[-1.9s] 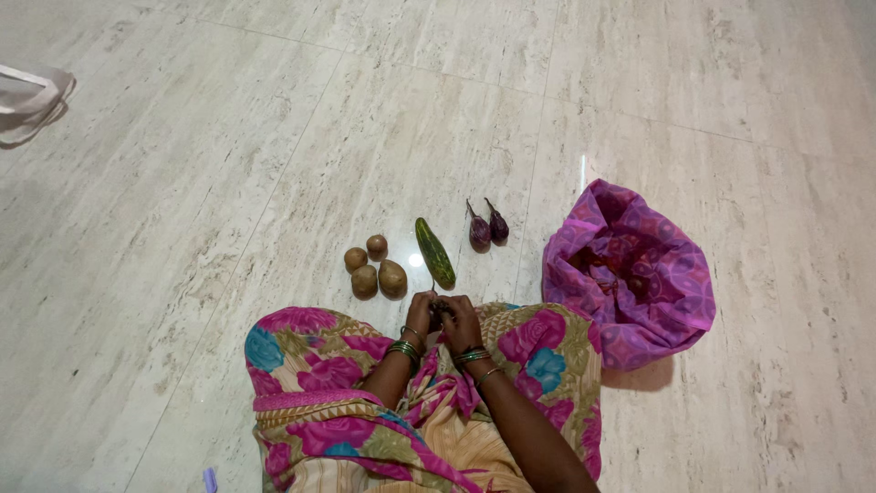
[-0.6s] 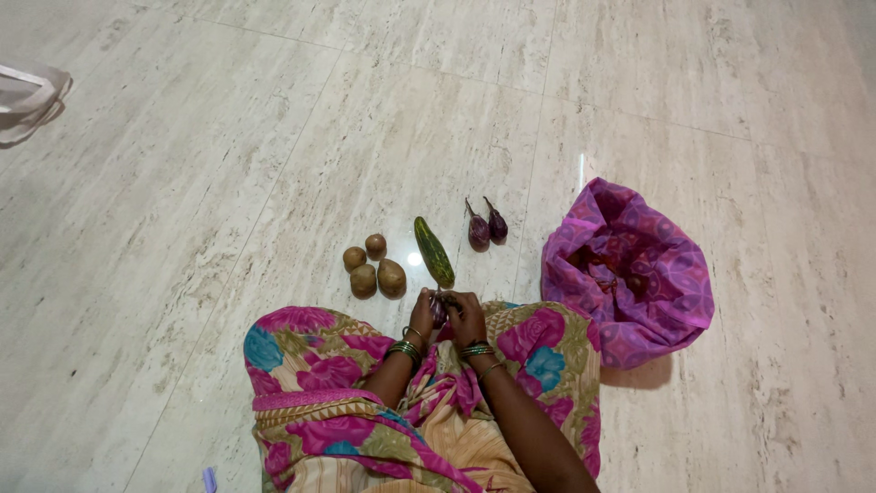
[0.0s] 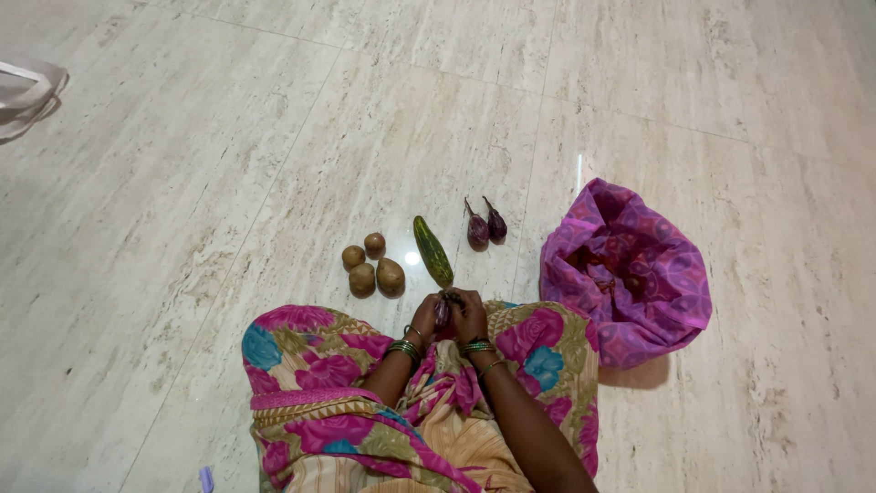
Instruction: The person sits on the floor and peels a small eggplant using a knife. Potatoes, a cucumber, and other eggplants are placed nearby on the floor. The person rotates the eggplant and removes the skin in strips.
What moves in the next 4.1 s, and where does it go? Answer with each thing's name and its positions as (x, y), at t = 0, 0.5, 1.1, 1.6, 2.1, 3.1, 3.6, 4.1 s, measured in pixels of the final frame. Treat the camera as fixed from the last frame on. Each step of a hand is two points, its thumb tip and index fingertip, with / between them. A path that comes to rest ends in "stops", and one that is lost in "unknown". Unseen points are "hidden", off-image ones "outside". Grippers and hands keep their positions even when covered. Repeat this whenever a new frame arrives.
small purple eggplant: (442, 312) (430, 304) (433, 302) (426, 301) (430, 304) (421, 307) stops
small dark knife: (454, 300) (440, 307) (443, 304) (434, 311) (439, 303) (432, 312) stops
left hand: (439, 287)/(450, 288) (424, 284)/(435, 294) (425, 284)/(439, 292) (421, 281)/(430, 285) (414, 279)/(440, 287) (397, 287)/(427, 296) (395, 291)/(424, 299) (395, 289)/(416, 292)
right hand: (454, 301)/(452, 289) (442, 311)/(436, 297) (446, 310)/(441, 294) (434, 314)/(428, 298) (443, 312)/(440, 296) (437, 317)/(431, 303) (432, 321)/(426, 308) (437, 317)/(429, 302)

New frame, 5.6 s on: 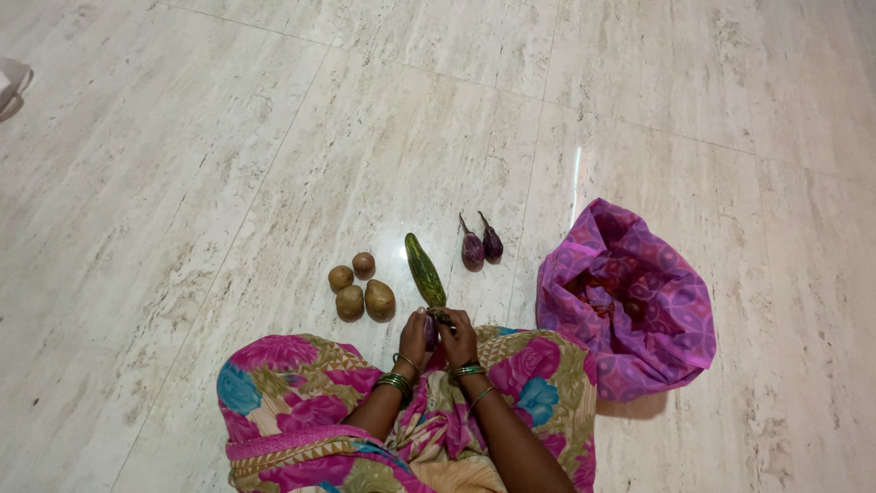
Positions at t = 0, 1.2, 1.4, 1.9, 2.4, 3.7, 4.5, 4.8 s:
small purple eggplant: (430, 333) (418, 320) (412, 318) (409, 315) (409, 317) (423, 318) (438, 333) (418, 317)
small dark knife: (443, 319) (435, 324) (425, 330) (420, 334) (421, 332) (428, 327) (455, 314) (425, 329)
left hand: (419, 308)/(432, 314) (409, 303)/(418, 304) (397, 303)/(411, 307) (394, 302)/(409, 309) (393, 302)/(403, 308) (408, 306)/(426, 316) (434, 313)/(444, 317) (403, 305)/(414, 306)
right hand: (441, 322)/(437, 308) (433, 326)/(429, 312) (428, 336)/(419, 320) (422, 338)/(413, 323) (422, 338)/(416, 323) (431, 333)/(424, 318) (453, 316)/(450, 302) (427, 335)/(420, 320)

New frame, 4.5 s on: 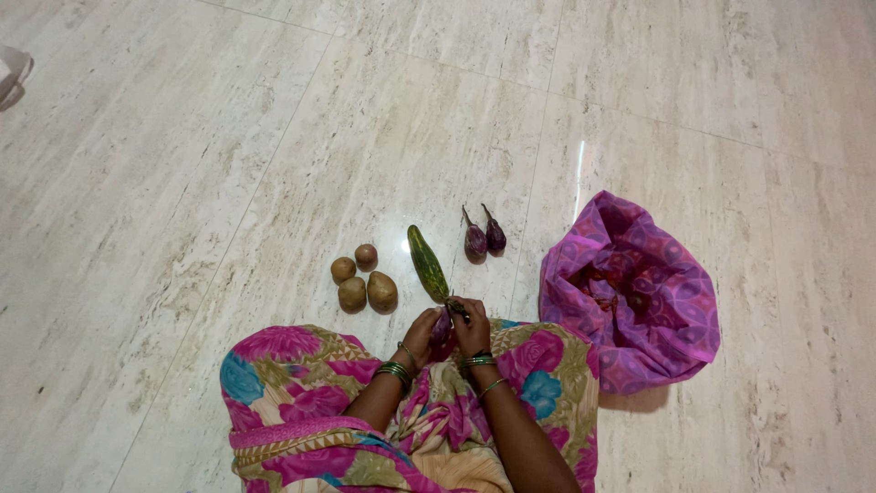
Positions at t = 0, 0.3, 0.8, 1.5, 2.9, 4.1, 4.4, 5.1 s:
small purple eggplant: (441, 327) (420, 311) (413, 310) (419, 313) (437, 325) (418, 312) (433, 322) (442, 329)
small dark knife: (457, 308) (427, 323) (422, 331) (432, 322) (453, 313) (434, 320) (447, 312) (455, 309)
left hand: (437, 307)/(446, 311) (405, 299)/(416, 300) (395, 299)/(412, 305) (402, 297)/(416, 303) (436, 305)/(441, 311) (407, 295)/(417, 300) (422, 298)/(437, 310) (443, 303)/(447, 315)
right hand: (455, 310)/(453, 296) (429, 329)/(422, 314) (424, 337)/(416, 320) (432, 330)/(424, 314) (448, 312)/(448, 299) (434, 328)/(427, 311) (446, 319)/(442, 302) (452, 309)/(451, 295)

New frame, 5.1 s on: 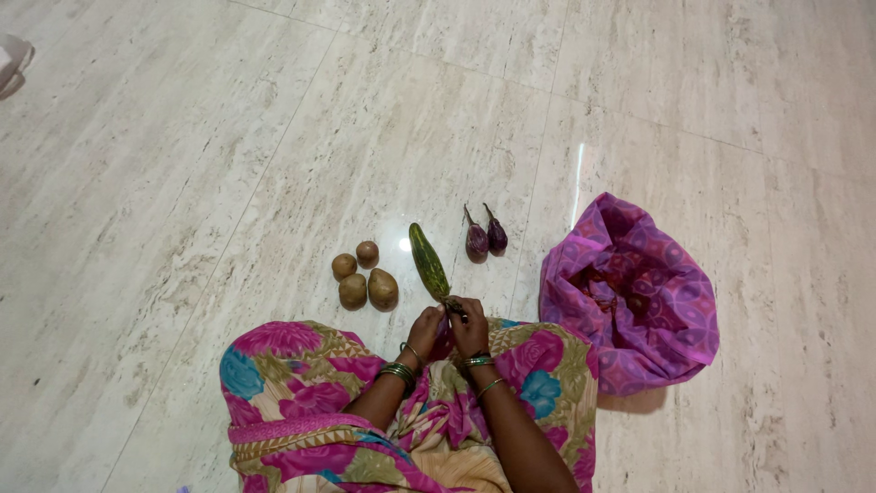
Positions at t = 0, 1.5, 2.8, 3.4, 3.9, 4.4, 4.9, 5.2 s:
small purple eggplant: (442, 327) (432, 322) (443, 322) (439, 319) (432, 320) (420, 305) (413, 306) (442, 322)
small dark knife: (456, 308) (444, 314) (458, 304) (455, 306) (448, 308) (431, 319) (427, 323) (458, 304)
left hand: (443, 302)/(447, 313) (421, 300)/(437, 303) (436, 306)/(444, 308) (431, 300)/(434, 299) (423, 300)/(436, 302) (407, 296)/(423, 298) (402, 295)/(412, 297) (438, 302)/(446, 308)
right hand: (453, 308)/(452, 294) (445, 319)/(439, 302) (454, 306)/(453, 291) (453, 309)/(451, 294) (447, 313)/(442, 297) (433, 324)/(426, 308) (427, 327)/(419, 312) (454, 306)/(453, 292)

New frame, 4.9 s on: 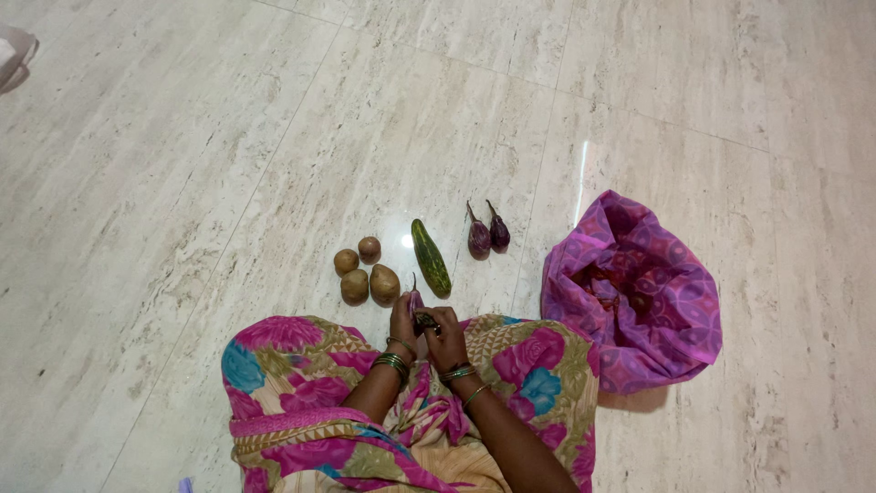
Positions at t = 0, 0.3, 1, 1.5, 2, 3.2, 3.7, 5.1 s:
small purple eggplant: (415, 305) (443, 321) (434, 321) (447, 322) (442, 320) (441, 323) (439, 318) (427, 311)
small dark knife: (428, 322) (459, 304) (448, 312) (462, 304) (458, 308) (459, 307) (453, 307) (440, 315)
left hand: (403, 294)/(414, 296) (439, 301)/(447, 308) (428, 296)/(436, 302) (442, 306)/(451, 309) (435, 301)/(446, 305) (436, 300)/(446, 307) (431, 301)/(447, 304) (417, 294)/(428, 293)
right hand: (428, 326)/(420, 311) (455, 305)/(455, 291) (446, 316)/(443, 299) (458, 305)/(458, 292) (452, 308)/(452, 294) (454, 308)/(454, 294) (451, 311)/(447, 297) (441, 321)/(434, 304)

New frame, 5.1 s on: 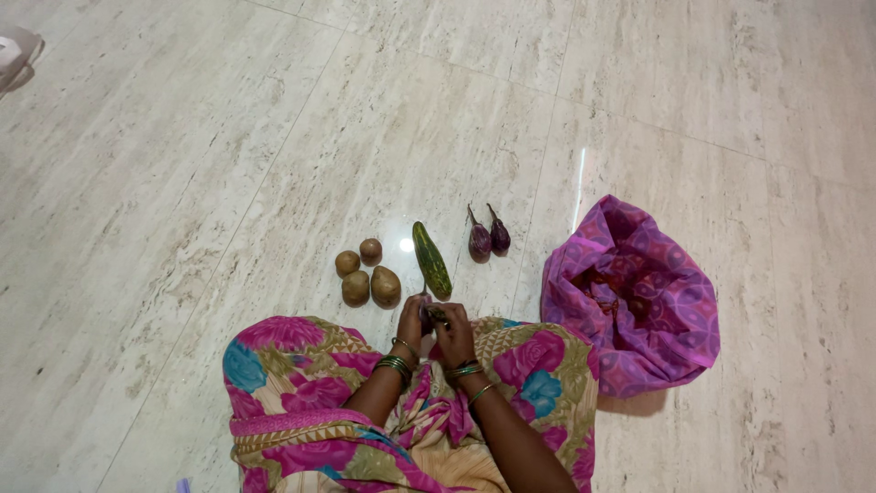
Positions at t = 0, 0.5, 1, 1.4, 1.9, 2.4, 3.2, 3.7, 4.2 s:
small purple eggplant: (426, 312) (435, 316) (446, 324) (424, 309) (422, 309) (418, 308) (442, 320) (443, 322) (432, 319)
small dark knife: (438, 316) (453, 310) (462, 306) (435, 317) (432, 322) (429, 326) (457, 308) (457, 307) (445, 314)
left hand: (416, 295)/(427, 294) (428, 300)/(440, 298) (444, 306)/(455, 307) (413, 294)/(430, 301) (409, 294)/(427, 303) (397, 294)/(420, 301) (427, 294)/(451, 308) (428, 297)/(456, 313) (412, 297)/(441, 306)
right hand: (439, 323)/(433, 306) (449, 313)/(448, 298) (458, 307)/(457, 294) (437, 321)/(432, 307) (433, 325)/(428, 310) (428, 330)/(423, 314) (454, 309)/(453, 295) (454, 310)/(454, 296) (444, 318)/(441, 301)

